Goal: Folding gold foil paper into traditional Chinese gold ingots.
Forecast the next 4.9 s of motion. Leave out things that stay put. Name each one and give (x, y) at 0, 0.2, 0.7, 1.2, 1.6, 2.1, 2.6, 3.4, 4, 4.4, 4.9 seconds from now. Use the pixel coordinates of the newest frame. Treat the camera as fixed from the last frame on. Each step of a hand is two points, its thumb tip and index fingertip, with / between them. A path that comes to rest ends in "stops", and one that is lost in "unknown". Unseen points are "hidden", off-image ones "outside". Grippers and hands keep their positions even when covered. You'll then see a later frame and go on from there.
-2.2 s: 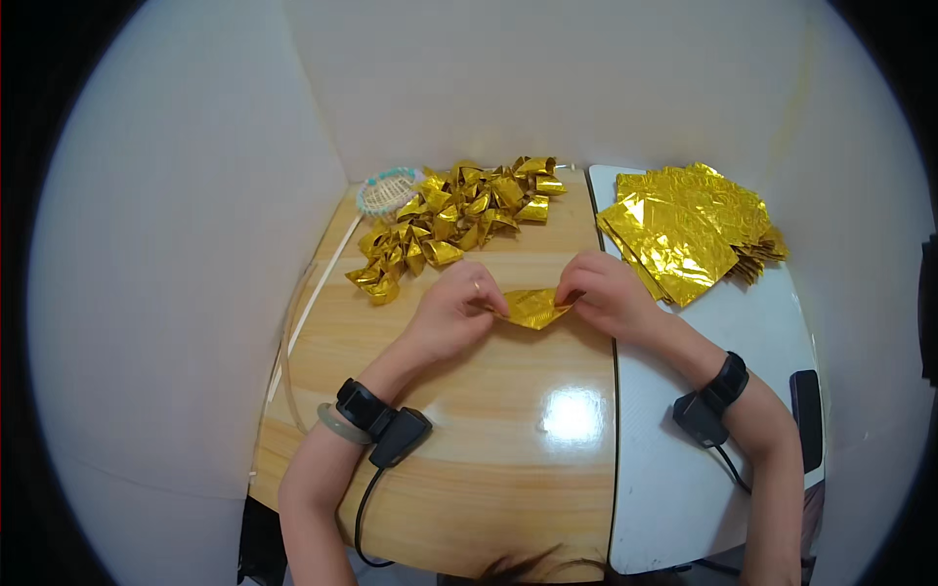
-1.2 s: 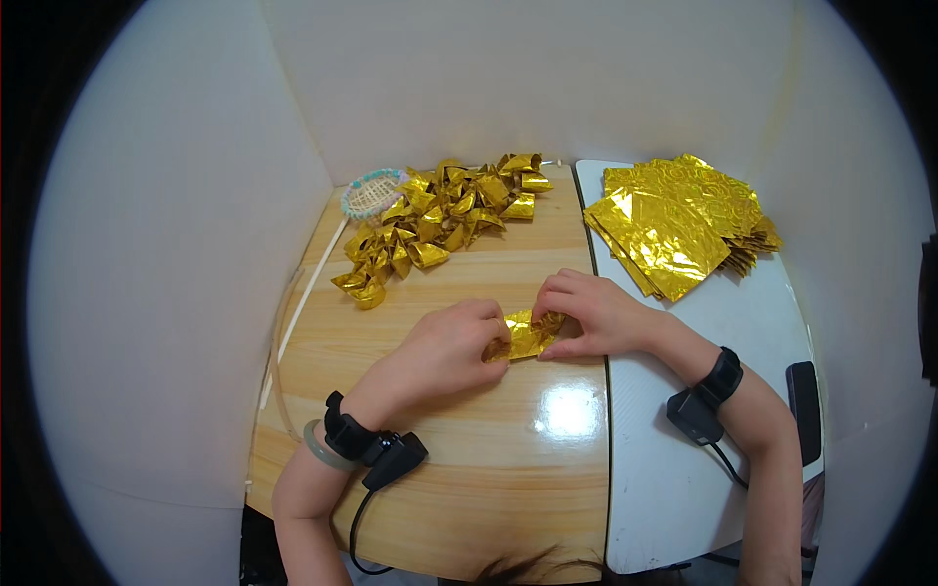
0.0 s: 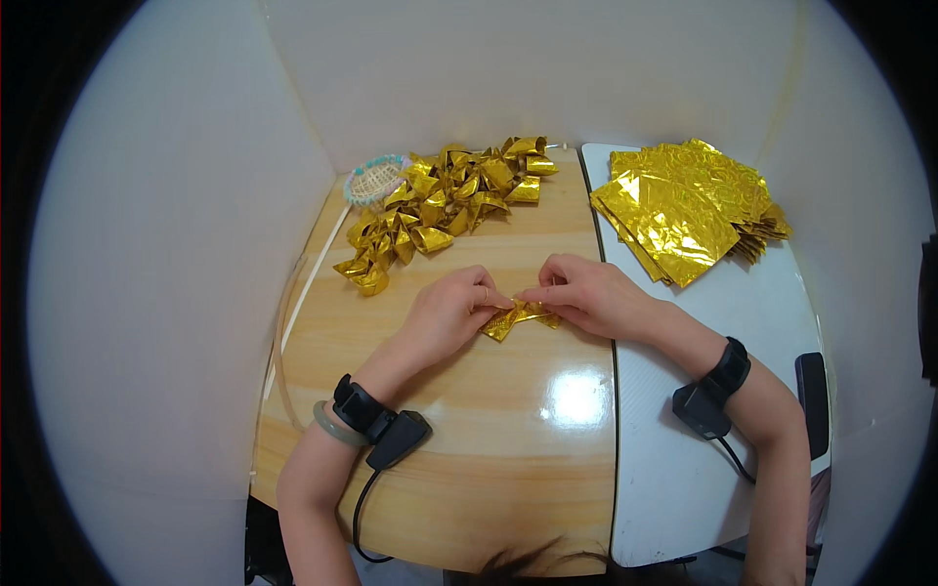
folded gold foil paper: (520, 314) (527, 311) (537, 320) (532, 313) (530, 312) (526, 298) (540, 291) (535, 291) (517, 303) (517, 301) (521, 295)
left hand: (496, 313)/(504, 305) (501, 318)/(512, 309) (506, 325)/(525, 318) (500, 317)/(514, 306) (509, 328)/(510, 303) (513, 327)/(515, 301) (527, 333)/(530, 297) (529, 323)/(524, 274) (505, 313)/(514, 281) (506, 315)/(516, 292) (501, 313)/(512, 295)
right hand: (549, 307)/(524, 296) (565, 309)/(536, 300) (576, 304)/(557, 312) (588, 299)/(564, 301) (576, 298)/(563, 295) (564, 255)/(554, 261) (576, 264)/(573, 248) (567, 269)/(552, 244) (560, 311)/(533, 294) (560, 315)/(528, 290) (563, 289)/(542, 275)

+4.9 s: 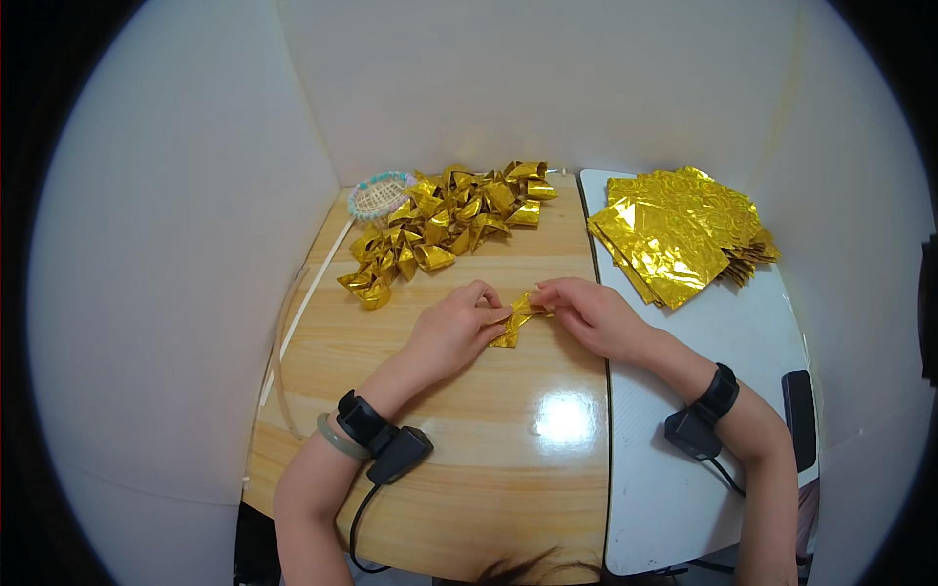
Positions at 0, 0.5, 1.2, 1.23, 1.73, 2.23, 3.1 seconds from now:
right hand: (559, 310)/(540, 296) (570, 316)/(555, 297) (543, 330)/(532, 305) (544, 330)/(531, 304) (547, 321)/(534, 288) (557, 314)/(543, 306) (559, 324)/(545, 312)

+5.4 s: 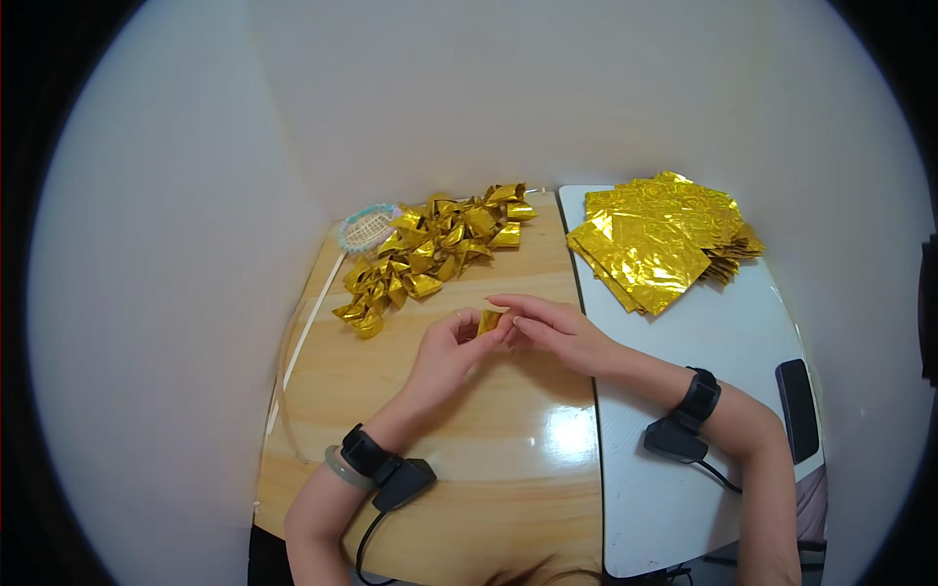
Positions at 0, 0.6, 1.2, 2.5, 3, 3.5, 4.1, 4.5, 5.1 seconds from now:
folded gold foil paper: (491, 322) (506, 332) (528, 343) (510, 352) stops
left hand: (504, 343)/(503, 328) (486, 331)/(490, 319) (502, 367)/(515, 345) (504, 366)/(507, 318) (504, 364)/(496, 336) (503, 364)/(496, 346) (511, 372)/(493, 342) (509, 364)/(499, 341) (511, 370)/(507, 344)
right hand: (513, 318)/(489, 308) (514, 332)/(506, 321) (550, 294)/(543, 268) (536, 350)/(521, 335) (525, 358)/(506, 336) (541, 337)/(523, 331) (535, 353)/(517, 335) (544, 348)/(527, 344) (527, 357)/(529, 327)

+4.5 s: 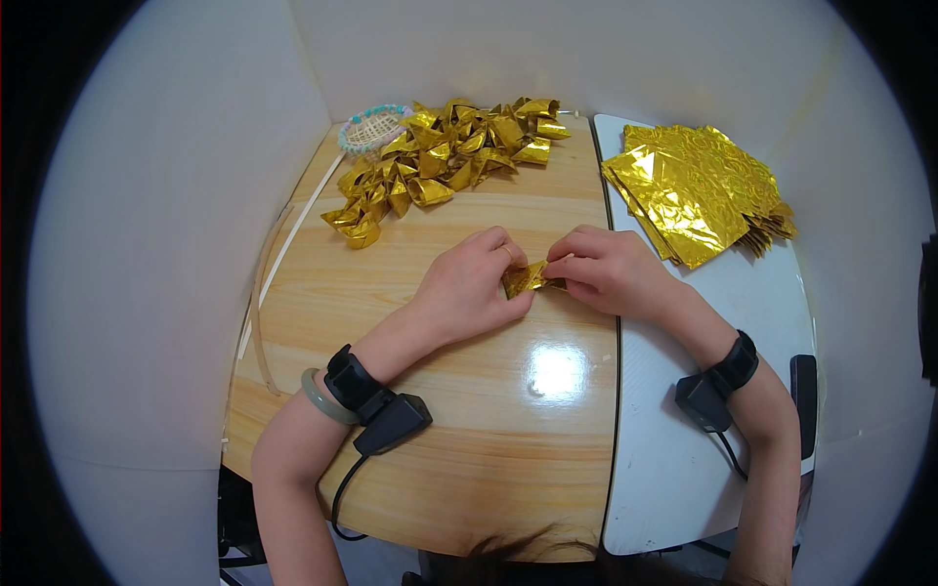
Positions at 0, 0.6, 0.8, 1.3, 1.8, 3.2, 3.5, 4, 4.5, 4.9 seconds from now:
folded gold foil paper: (531, 277) (533, 279) (535, 283) (533, 286) (532, 282) (530, 247) (533, 247) (512, 223) (519, 234) (529, 248)
left hand: (525, 294)/(519, 266) (527, 301)/(527, 270) (522, 297)/(530, 273) (519, 292)/(534, 270) (516, 293)/(526, 264) (515, 253)/(520, 261) (516, 259)/(516, 269) (520, 242)/(528, 227) (516, 257)/(510, 193) (527, 264)/(525, 198)
right hand: (569, 282)/(552, 274) (548, 288)/(555, 255) (548, 278)/(560, 253) (541, 284)/(554, 263) (544, 279)/(553, 257) (542, 253)/(536, 267) (550, 235)/(536, 251) (541, 252)/(528, 213) (531, 260)/(522, 222) (538, 253)/(531, 226)

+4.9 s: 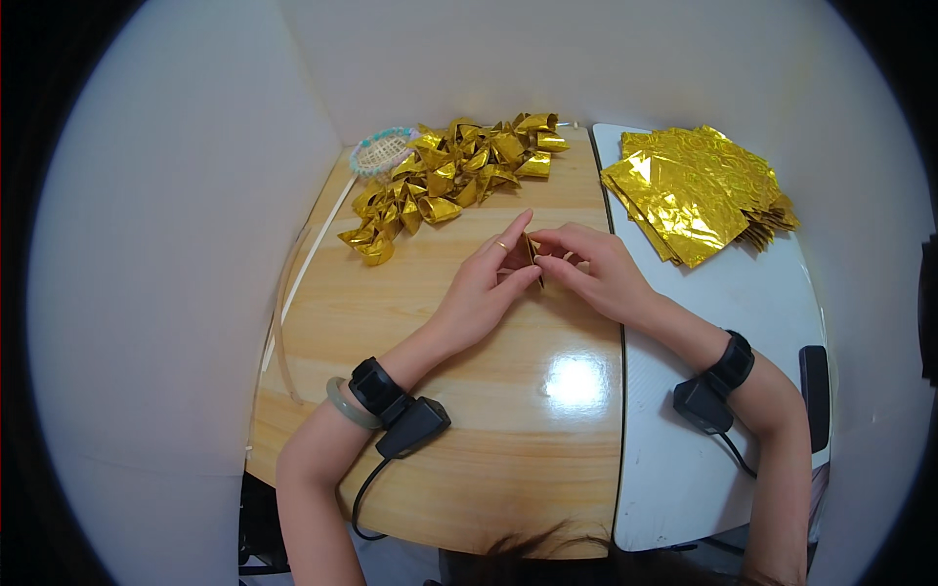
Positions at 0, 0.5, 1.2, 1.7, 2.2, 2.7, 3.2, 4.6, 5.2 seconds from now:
left hand: (532, 273)/(528, 211) (530, 273)/(536, 213) (526, 269)/(537, 218) (528, 263)/(531, 220) (531, 265)/(528, 229) (508, 243)/(514, 214) (519, 252)/(529, 226) (528, 269)/(526, 247) (529, 262)/(539, 241)
right hand: (542, 262)/(535, 237) (549, 265)/(544, 244) (546, 266)/(538, 251) (553, 261)/(536, 242) (559, 259)/(542, 215) (560, 261)/(539, 225) (557, 234)/(527, 231) (538, 264)/(534, 251) (542, 256)/(530, 239)

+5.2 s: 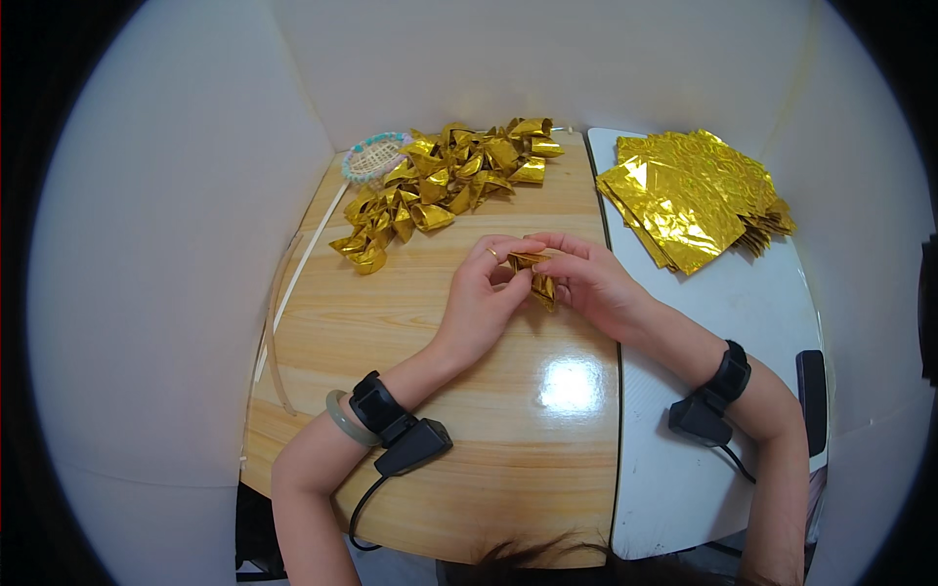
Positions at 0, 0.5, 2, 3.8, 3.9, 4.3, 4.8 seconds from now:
folded gold foil paper: (538, 280) (542, 274) (547, 258) (528, 290) (528, 290) (538, 287) (545, 284)
left hand: (525, 269)/(535, 248) (530, 268)/(540, 245) (522, 255)/(515, 224) (520, 272)/(529, 255) (519, 271)/(529, 255) (522, 270)/(533, 248) (526, 269)/(537, 247)
right hand: (538, 264)/(525, 245) (548, 260)/(517, 239) (556, 255)/(542, 227) (534, 283)/(531, 270) (535, 284)/(531, 270) (542, 272)/(532, 262) (549, 273)/(532, 263)

